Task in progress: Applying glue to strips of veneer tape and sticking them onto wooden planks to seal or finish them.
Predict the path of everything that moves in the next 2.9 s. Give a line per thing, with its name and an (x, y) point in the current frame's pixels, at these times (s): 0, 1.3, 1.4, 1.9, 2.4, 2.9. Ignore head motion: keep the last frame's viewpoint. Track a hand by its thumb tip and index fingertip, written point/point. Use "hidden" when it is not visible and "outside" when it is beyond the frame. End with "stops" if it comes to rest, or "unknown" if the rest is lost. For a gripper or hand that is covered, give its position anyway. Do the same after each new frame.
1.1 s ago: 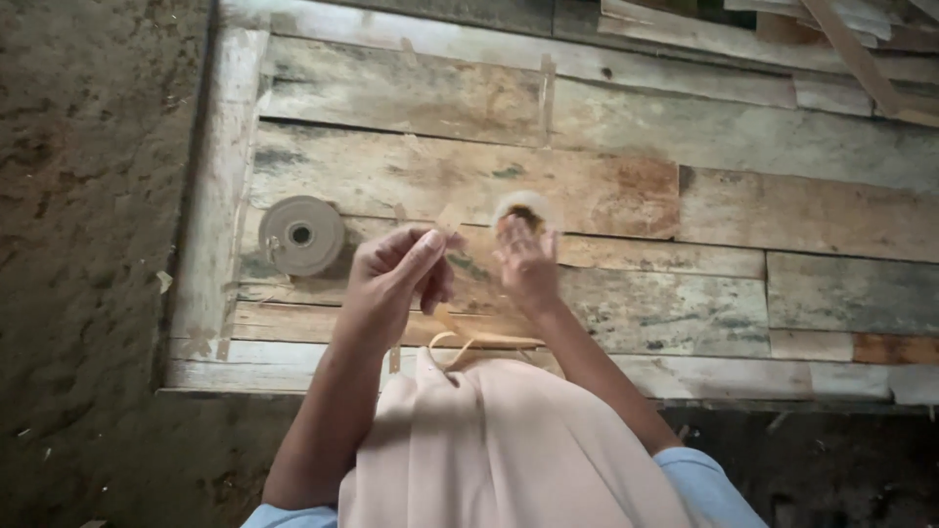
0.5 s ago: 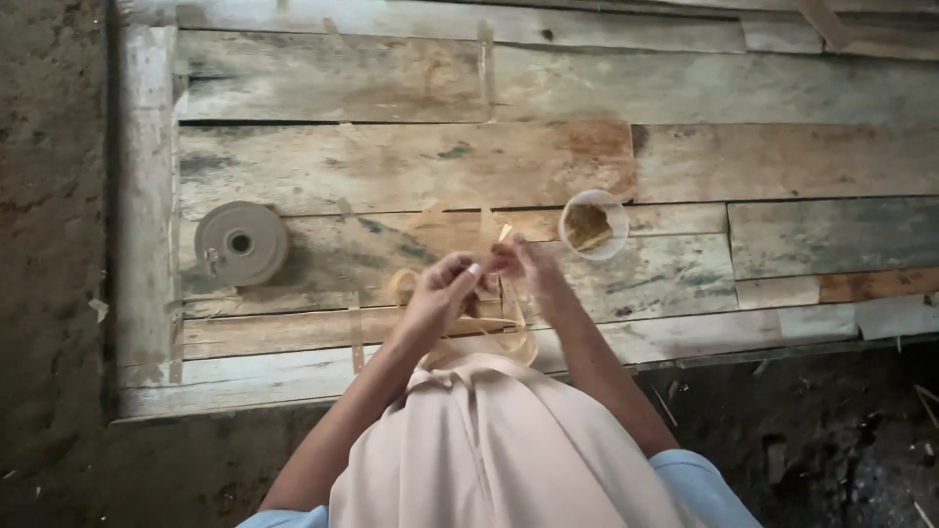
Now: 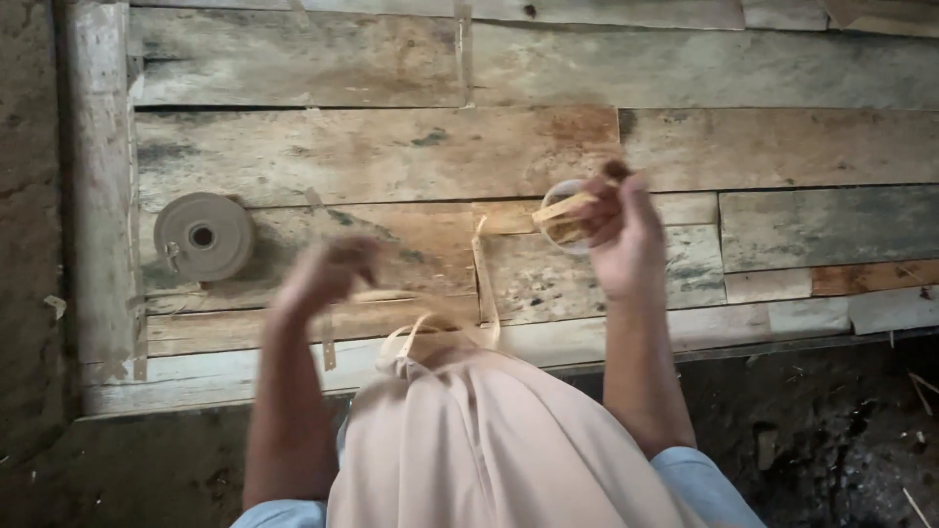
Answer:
long tan veneer tape strip: (565, 210) (567, 255) (565, 255) (564, 260) (560, 255) (584, 217)
left hand: (352, 268)/(375, 247) (478, 252)/(490, 242) (491, 240)/(493, 236) (506, 264)/(511, 258) (484, 248)/(496, 255) (554, 257)/(553, 251)
right hand: (637, 181)/(613, 167) (661, 198)/(624, 186) (659, 196)/(620, 185) (646, 196)/(609, 187) (642, 200)/(605, 191) (632, 194)/(602, 175)

